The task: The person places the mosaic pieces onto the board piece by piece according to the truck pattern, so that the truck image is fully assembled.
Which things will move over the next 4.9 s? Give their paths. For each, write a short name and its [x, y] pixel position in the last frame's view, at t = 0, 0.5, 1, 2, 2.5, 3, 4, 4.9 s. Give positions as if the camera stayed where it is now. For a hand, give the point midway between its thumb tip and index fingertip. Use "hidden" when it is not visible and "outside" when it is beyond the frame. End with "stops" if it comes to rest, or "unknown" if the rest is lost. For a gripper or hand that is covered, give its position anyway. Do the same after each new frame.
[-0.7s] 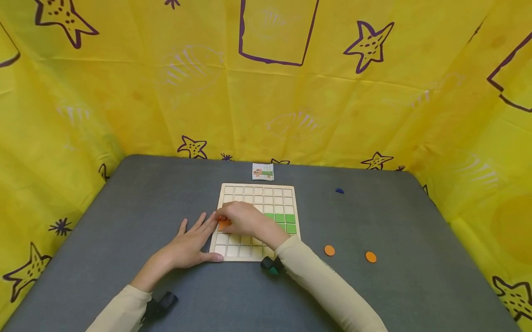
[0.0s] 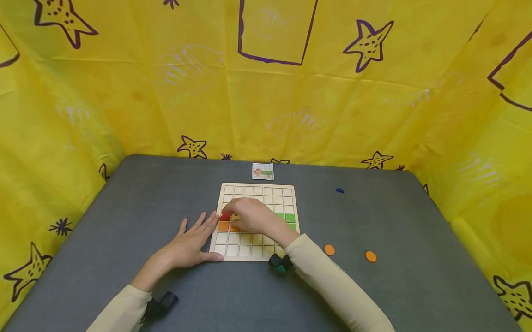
blue semicircle tile: [340, 190] [340, 190] [340, 190] hidden hidden [339, 192] [330, 194] [306, 200]
right hand: [223, 221] [250, 208] [269, 206] [317, 194] [332, 192] [337, 192] [327, 194] [302, 200]

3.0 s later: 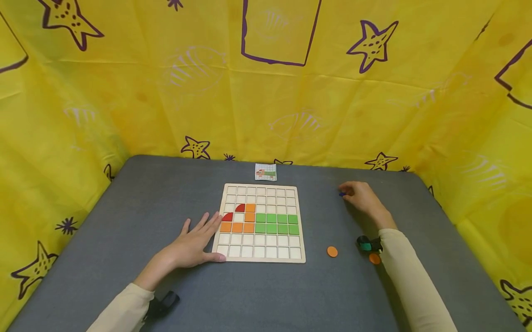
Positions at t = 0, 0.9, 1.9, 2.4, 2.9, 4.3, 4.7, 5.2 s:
blue semicircle tile: [343, 194] [333, 196] [309, 201] [297, 202] [282, 205] [251, 209] [243, 213] [237, 217]
right hand: [340, 194] [330, 195] [305, 201] [291, 202] [277, 205] [243, 209] [235, 213] [231, 216]

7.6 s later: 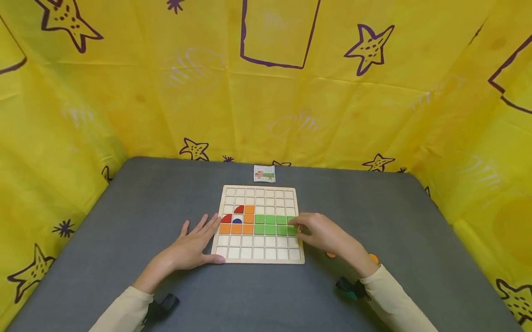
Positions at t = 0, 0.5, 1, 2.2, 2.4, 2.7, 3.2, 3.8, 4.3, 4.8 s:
orange round tile: [331, 255] [331, 255] [331, 255] [322, 243] [317, 242] [305, 239] [290, 238] [273, 240] [254, 239] [238, 241]
right hand: [290, 234] [310, 237] [323, 249] [314, 244] [310, 243] [297, 240] [281, 238] [264, 241] [244, 242] [227, 243]

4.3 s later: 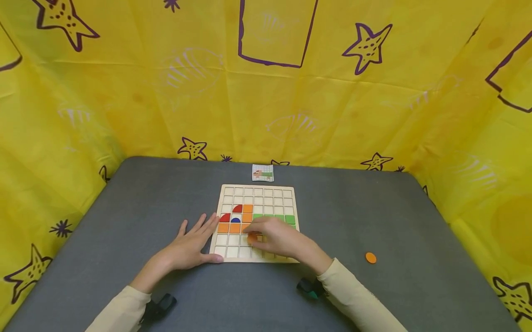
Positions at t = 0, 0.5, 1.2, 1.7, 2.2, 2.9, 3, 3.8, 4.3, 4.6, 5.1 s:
orange round tile: [253, 239] [236, 240] stops
right hand: [242, 241] [225, 243] [223, 242] [226, 242] [242, 240] [284, 237] [290, 237] [318, 241] [328, 243] [339, 247] [354, 251]

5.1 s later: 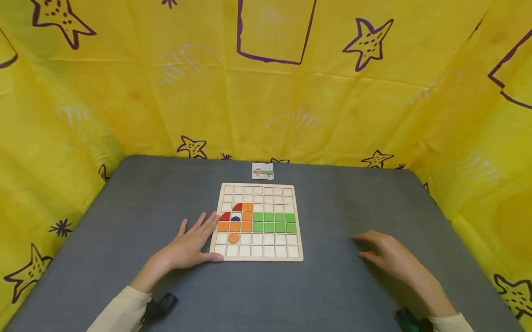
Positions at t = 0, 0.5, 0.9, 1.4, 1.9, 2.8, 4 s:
orange round tile: hidden [371, 256] [367, 254] [352, 244] [334, 236] [307, 235] [280, 238]
right hand: [354, 249] [366, 257] [361, 255] [347, 245] [328, 239] [300, 238] [273, 242]

